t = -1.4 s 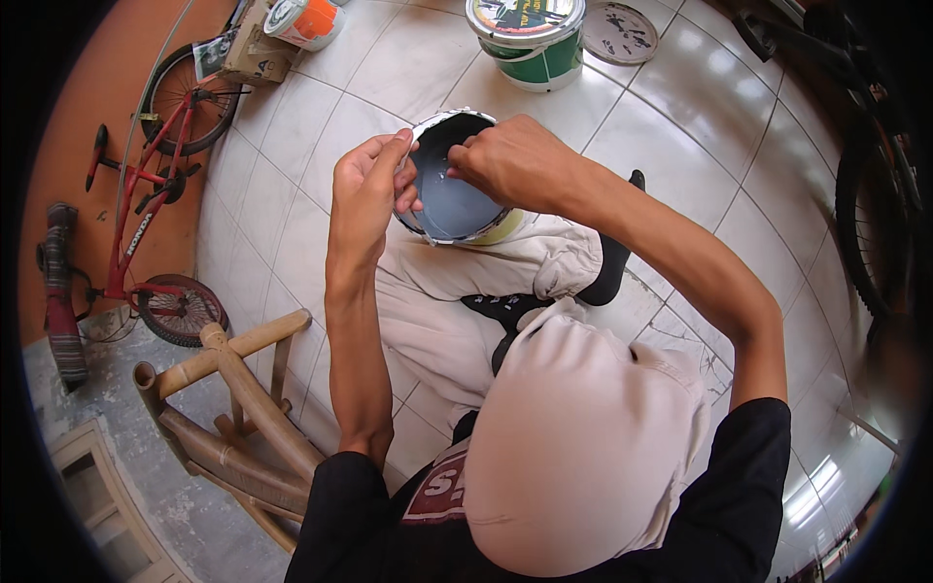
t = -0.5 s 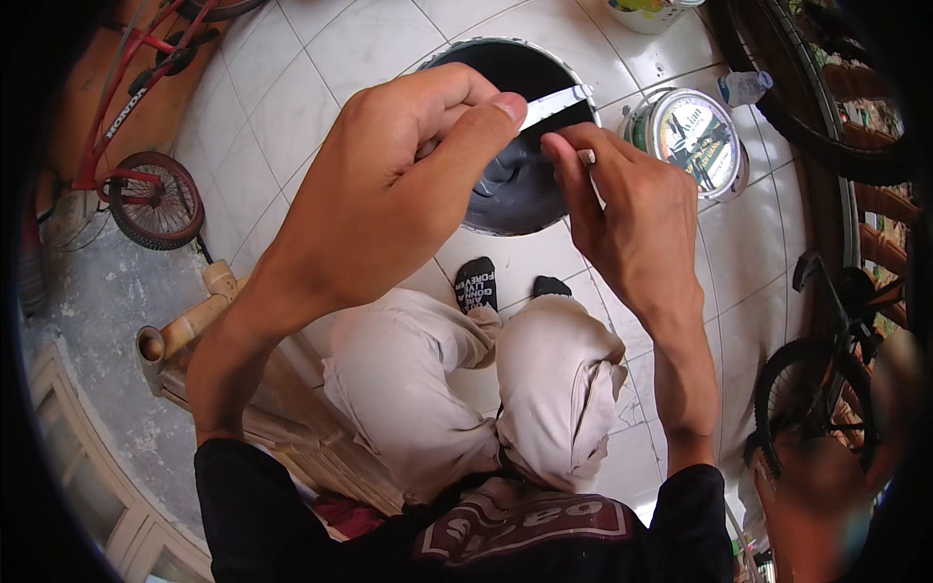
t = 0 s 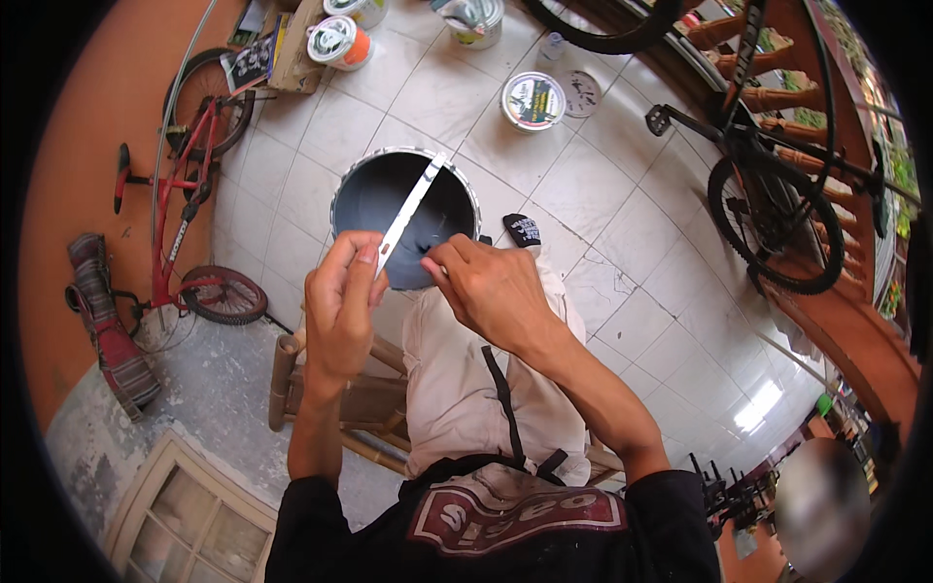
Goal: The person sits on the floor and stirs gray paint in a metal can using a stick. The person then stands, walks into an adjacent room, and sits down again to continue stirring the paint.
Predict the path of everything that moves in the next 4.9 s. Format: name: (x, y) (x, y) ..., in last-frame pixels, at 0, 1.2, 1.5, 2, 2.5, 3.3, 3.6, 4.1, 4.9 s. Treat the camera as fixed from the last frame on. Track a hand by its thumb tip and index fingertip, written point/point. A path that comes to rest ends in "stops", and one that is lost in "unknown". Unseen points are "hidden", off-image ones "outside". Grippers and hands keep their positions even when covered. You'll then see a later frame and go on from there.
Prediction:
bucket of gray paint: (405, 219) (708, 520) (693, 543) (656, 565) outside outside outside outside outside
paint-coated stirring stick: (427, 251) hidden hidden hidden hidden outside outside outside outside
left hand: (373, 248)/(393, 256) (725, 543)/(717, 538) (700, 562)/(696, 557) (662, 579)/(659, 575) outside outside outside outside outside
right hand: (432, 269)/(441, 257) (705, 535)/(700, 530) (683, 553)/(680, 549) (649, 575)/(647, 573) outside outside outside outside outside

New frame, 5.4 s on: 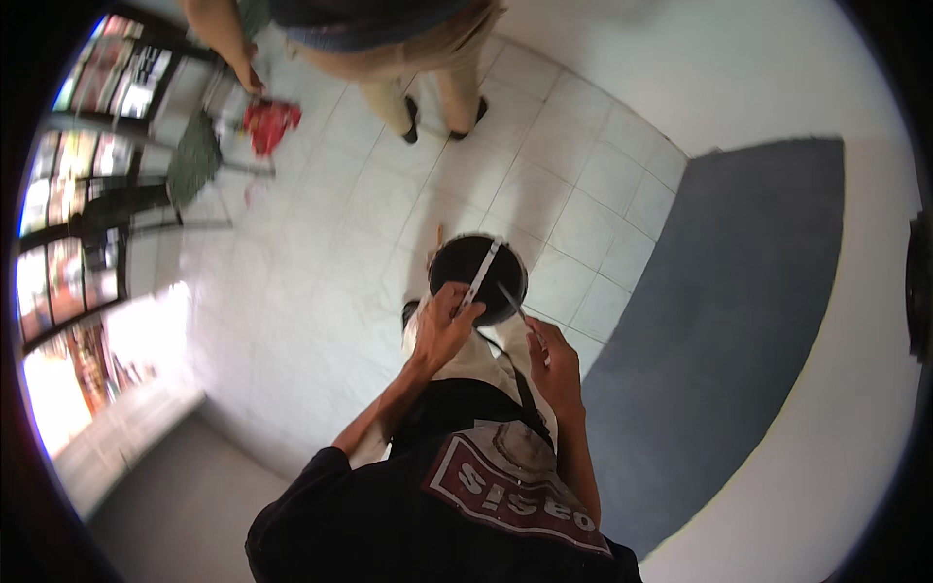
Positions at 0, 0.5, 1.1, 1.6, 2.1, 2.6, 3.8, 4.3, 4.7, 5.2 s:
bucket of gray paint: (478, 278) (495, 283) (506, 255) (507, 249) (508, 249) (508, 248) (520, 274) stops
paint-coated stirring stick: (516, 306) (536, 267) (524, 226) (507, 224) (513, 235) (507, 224) (511, 244) (512, 238) (513, 239) (528, 250)
left hand: (478, 301)/(471, 291) (542, 299)/(517, 291) (531, 264)/(521, 267) (522, 259)/(519, 260) (496, 273)/(491, 274) (499, 269)/(493, 270) (523, 289)/(496, 292) stops
right hand: (531, 335)/(530, 319) (564, 272)/(554, 262) (533, 227)/(520, 225) (514, 222)/(508, 222) (512, 228)/(509, 229) (510, 212)/(506, 213) (508, 238)/(507, 241) (506, 231)/(508, 234) (507, 228)/(509, 232) (531, 233)/(526, 235)

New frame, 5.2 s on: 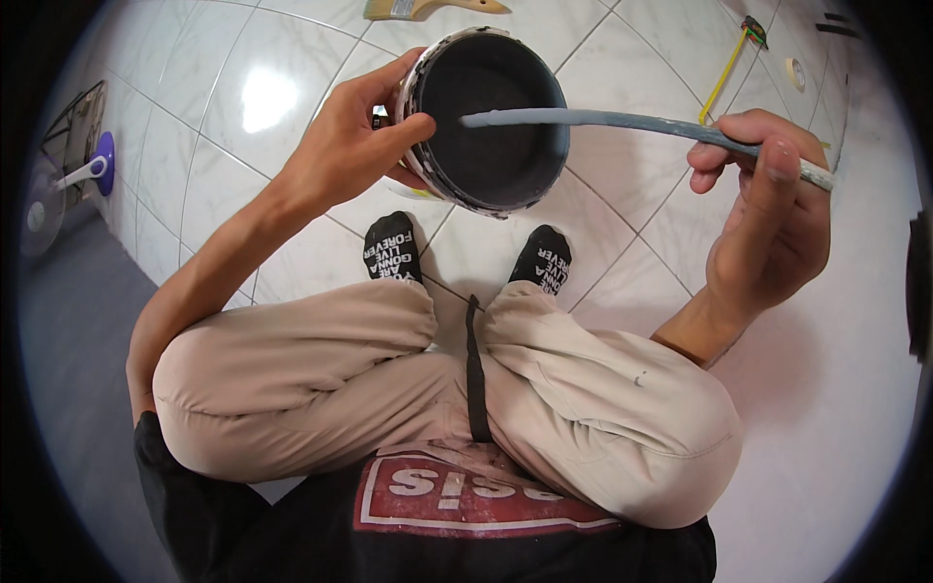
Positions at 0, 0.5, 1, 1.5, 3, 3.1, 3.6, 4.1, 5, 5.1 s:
bucket of gray paint: (483, 122) (481, 123) (480, 121) (479, 121) (470, 127) (472, 125) (448, 128) (407, 133) (377, 128) (377, 128)
paint-coated stirring stick: (641, 122) (656, 126) (666, 128) (663, 120) (535, 125) (553, 100) (502, 112) (401, 109) (351, 97) (346, 98)
left hand: (428, 121)/(424, 60) (428, 119)/(425, 57) (428, 120)/(425, 56) (422, 120)/(423, 55) (417, 120)/(423, 58) (415, 119)/(422, 55) (378, 113)/(400, 50) (331, 141)/(341, 90) (225, 211)/(251, 169) (236, 308)/(245, 265)
right hand: (783, 146)/(730, 124) (808, 166)/(754, 129) (818, 172)/(763, 126) (803, 156)/(746, 117) (545, 110)/(534, 114) (573, 97)/(560, 98) (510, 112)/(513, 111) (406, 100)/(419, 104) (344, 100)/(360, 90) (336, 100)/(349, 94)

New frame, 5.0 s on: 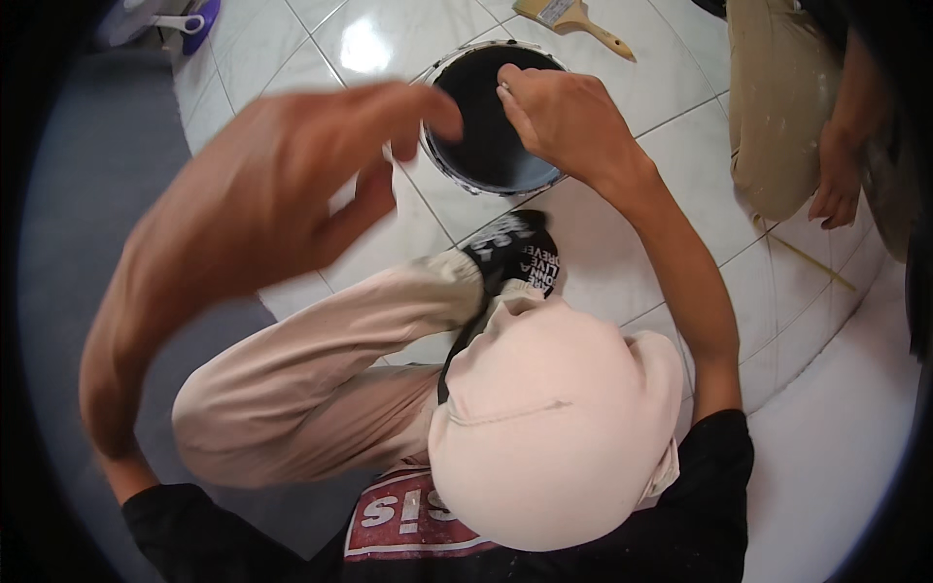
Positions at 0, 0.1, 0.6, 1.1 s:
paint-coated stirring stick: (504, 87) (497, 85) (452, 95) (436, 85)
left hand: (365, 164)/(431, 136) (380, 298)/(435, 264) (493, 559)/outside (405, 374)/(439, 356)
right hand: (498, 88)/(514, 83) (490, 83)/(499, 82) (446, 107)/(460, 106) (429, 85)/(449, 85)

